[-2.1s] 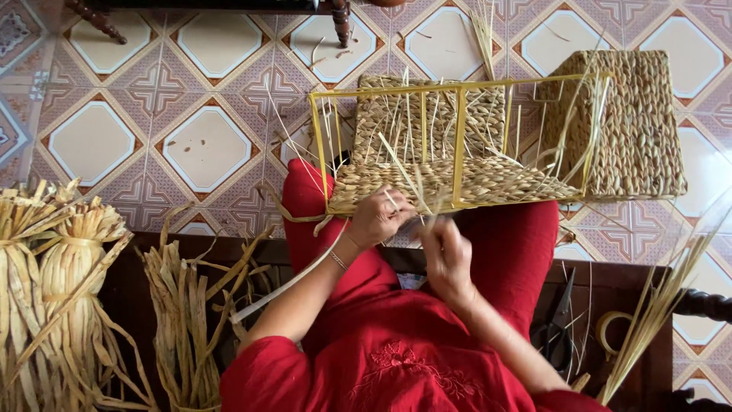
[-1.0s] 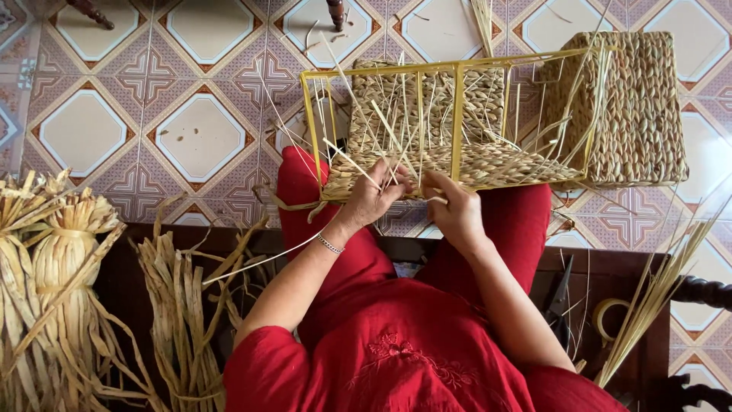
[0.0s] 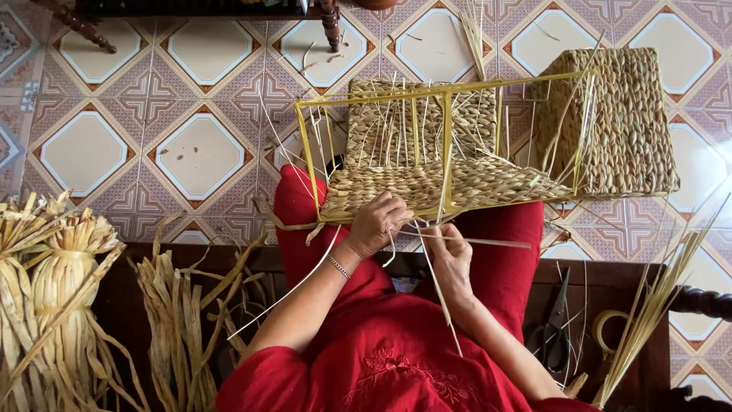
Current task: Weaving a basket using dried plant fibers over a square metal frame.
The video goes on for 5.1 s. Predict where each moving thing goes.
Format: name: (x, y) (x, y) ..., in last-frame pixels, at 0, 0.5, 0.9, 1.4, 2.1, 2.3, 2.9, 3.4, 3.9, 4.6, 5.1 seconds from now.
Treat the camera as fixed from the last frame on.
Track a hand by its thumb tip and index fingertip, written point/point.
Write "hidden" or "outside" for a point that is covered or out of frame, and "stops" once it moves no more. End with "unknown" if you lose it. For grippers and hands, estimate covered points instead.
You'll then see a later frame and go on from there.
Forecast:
left hand: (409, 220)/(411, 214) (408, 204)/(408, 198) (400, 193)/(401, 191) (395, 189)/(397, 186) (396, 199)/(385, 178) (379, 200)/(379, 194) (372, 223)/(378, 201) (381, 237)/(388, 224) (390, 219)/(390, 204) (381, 263)/(367, 233) (340, 215)/(338, 206)
right hand: (432, 230)/(426, 237) (435, 181)/(431, 187) (416, 150)/(414, 157) (450, 222)/(455, 207) (390, 200)/(389, 196) (387, 194)/(389, 188) (402, 214)/(395, 214) (392, 239)/(397, 244) (395, 203)/(397, 197) (433, 243)/(452, 214) (403, 214)/(410, 175)

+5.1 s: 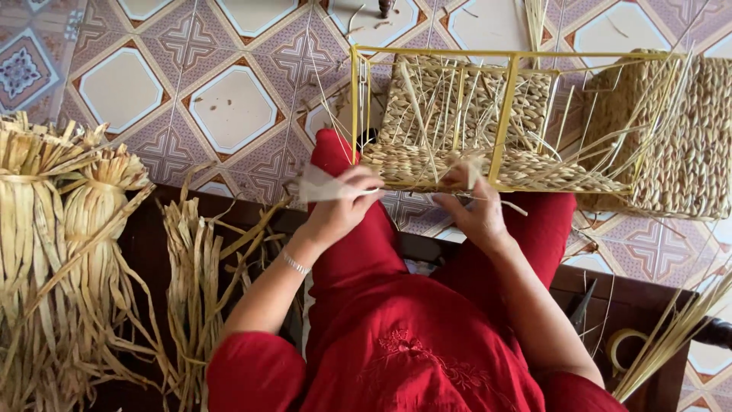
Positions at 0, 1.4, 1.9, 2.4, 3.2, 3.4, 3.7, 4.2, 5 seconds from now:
partly woven basket on yellow metal frame: (503, 135) (500, 126) (505, 131) (505, 131) (498, 131) (496, 126) (488, 129) (485, 125) (489, 88)
left hand: (377, 189)/(377, 180) (408, 152)/(410, 153) (400, 188)/(393, 185) (398, 207)/(399, 193) (427, 180)/(426, 182) (420, 166)/(413, 171) (393, 137)/(393, 141) (390, 93)/(390, 89) (394, 97)/(389, 86)
right hand: (440, 198)/(454, 159) (429, 174)/(431, 165) (433, 189)/(438, 188) (434, 188)/(445, 197) (436, 190)/(445, 194) (485, 164)/(487, 168) (482, 174)/(480, 148) (455, 178)/(467, 167) (469, 109)/(478, 83)

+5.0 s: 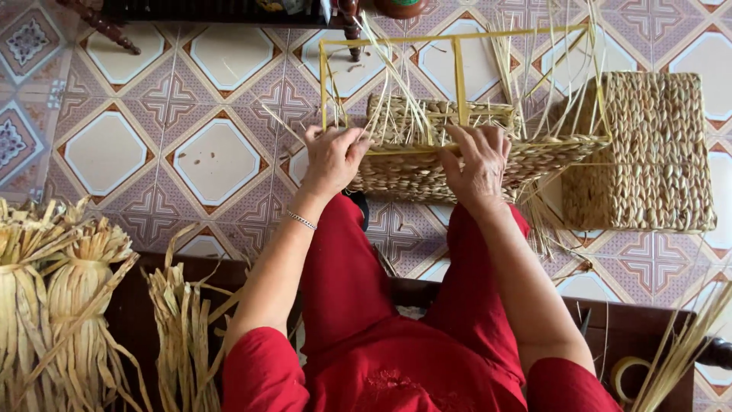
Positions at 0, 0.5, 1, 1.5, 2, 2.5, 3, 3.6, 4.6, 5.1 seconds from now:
partly woven basket on yellow metal frame: (461, 128) (468, 126) (465, 129) (465, 134) (464, 135) (463, 135) (461, 131) (464, 130) (459, 129) (463, 107)
left hand: (369, 141)/(363, 131) (372, 159)/(354, 138) (370, 161)/(358, 130) (392, 159)/(395, 153) (392, 166)/(389, 166) (387, 163)/(392, 150) (377, 171)/(377, 161) (402, 175)/(400, 154) (346, 173)/(337, 161) (330, 130)/(314, 117)
right hand: (444, 149)/(449, 125) (455, 130)/(461, 129) (461, 142)/(479, 137) (414, 162)/(415, 150) (412, 166)/(416, 165) (412, 167)/(414, 161) (499, 155)/(505, 142) (438, 167)/(440, 131) (522, 177)/(540, 165) (561, 142)/(571, 144)

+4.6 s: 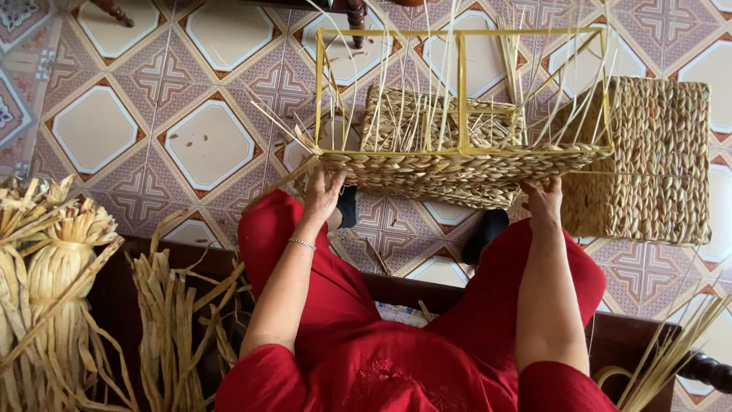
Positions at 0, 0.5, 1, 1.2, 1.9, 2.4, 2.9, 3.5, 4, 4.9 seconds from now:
partly woven basket on yellow metal frame: (460, 132) (465, 111) (445, 119) (444, 122) (449, 131) (456, 120) (449, 114) (451, 114) (452, 112) (454, 131)
left hand: (343, 172)/(335, 159) (329, 128)/(313, 114) (331, 108)/(316, 87) (322, 108)/(317, 92) (414, 187)/(399, 143) (388, 192)/(403, 148) (404, 175)/(403, 149) (405, 175)/(404, 155) (394, 183)/(394, 174) (398, 184)/(395, 185)
right hand: (521, 183)/(540, 171) (563, 151)/(572, 153) (567, 137)/(572, 123) (568, 135)/(574, 122) (498, 140)/(502, 147) (407, 196)/(408, 190) (407, 188)/(413, 201) (407, 201)/(409, 211) (413, 203)/(418, 205) (613, 315)/(610, 313)

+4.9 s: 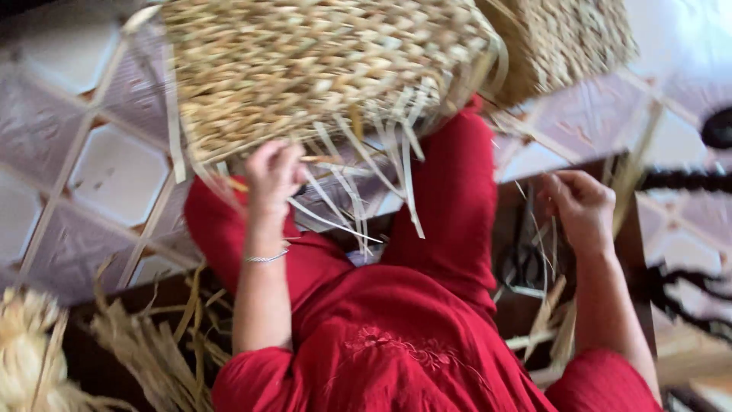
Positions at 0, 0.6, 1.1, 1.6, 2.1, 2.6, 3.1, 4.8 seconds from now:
partly woven basket on yellow metal frame: (326, 69) (323, 73) (340, 61) (323, 53) (314, 45) (312, 48) (312, 49) (347, 53)
black scissors: (526, 240) (528, 234) (532, 236) (538, 185) (372, 165) (348, 168) (309, 164) (555, 236)
left hand: (298, 149)/(297, 151) (289, 146)/(289, 147) (302, 146)/(304, 146) (305, 151)/(309, 153) (308, 152)/(314, 154) (309, 150)/(313, 156) (311, 149)/(315, 156) (217, 70)/(220, 85)
right hand: (549, 181)/(547, 180) (519, 254)/(530, 240) (524, 260)/(542, 254) (572, 205)/(529, 183) (406, 155)/(436, 175) (401, 161)/(412, 166) (379, 159)/(386, 150) (546, 237)/(565, 229)

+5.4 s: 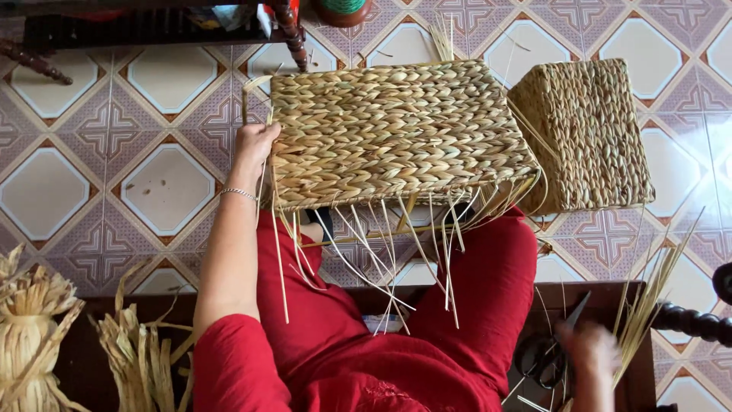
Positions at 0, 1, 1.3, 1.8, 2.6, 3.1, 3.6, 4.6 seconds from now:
partly woven basket on yellow metal frame: (395, 137) (403, 101) (422, 25) (415, 99) (407, 125) (410, 126) (416, 121) (416, 114)
black scissors: (557, 338) (592, 306) stops
left hand: (279, 126)/(279, 131) (267, 89)/(260, 96) (234, 9)/(225, 14) (307, 170)/(297, 171) (310, 178)/(304, 174) (324, 198)/(298, 182) (220, 255)/(221, 264) (280, 180)/(282, 183)
right hand: (557, 322)/(581, 324) (532, 87)/(540, 89) (665, 6)/outside (563, 132)/(529, 125) (524, 133)/(536, 124) (389, 178)/(382, 146) (393, 173)/(385, 140) (393, 169)/(391, 136)

